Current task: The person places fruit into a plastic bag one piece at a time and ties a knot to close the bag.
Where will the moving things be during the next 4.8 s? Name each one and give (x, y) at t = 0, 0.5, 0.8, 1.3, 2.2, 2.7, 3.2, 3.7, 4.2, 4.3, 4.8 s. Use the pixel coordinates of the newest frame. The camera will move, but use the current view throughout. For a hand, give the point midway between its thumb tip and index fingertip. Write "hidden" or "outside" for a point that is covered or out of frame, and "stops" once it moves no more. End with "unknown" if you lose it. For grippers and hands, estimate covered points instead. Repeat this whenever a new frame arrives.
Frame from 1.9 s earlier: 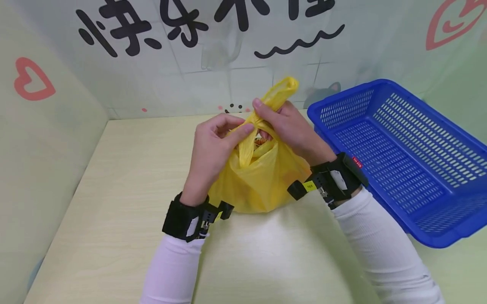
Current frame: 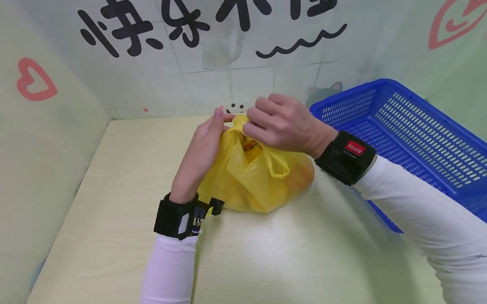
left hand: (229, 115) (225, 120) (226, 127) (233, 120) (231, 118) (212, 116) (218, 115) (207, 117) (199, 123) (199, 124) (195, 126)
right hand: (246, 123) (249, 114) (251, 115) (241, 125) (260, 114) (272, 137) (268, 111) (279, 119) (288, 131) (288, 132) (292, 140)

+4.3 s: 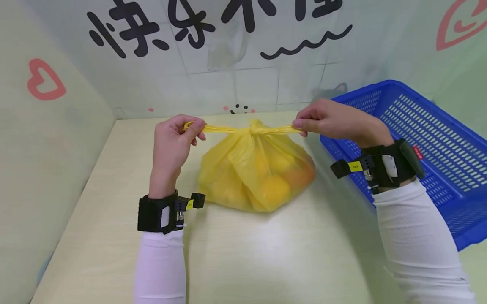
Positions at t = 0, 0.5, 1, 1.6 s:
right hand: (292, 133) (295, 140) (297, 152) unknown

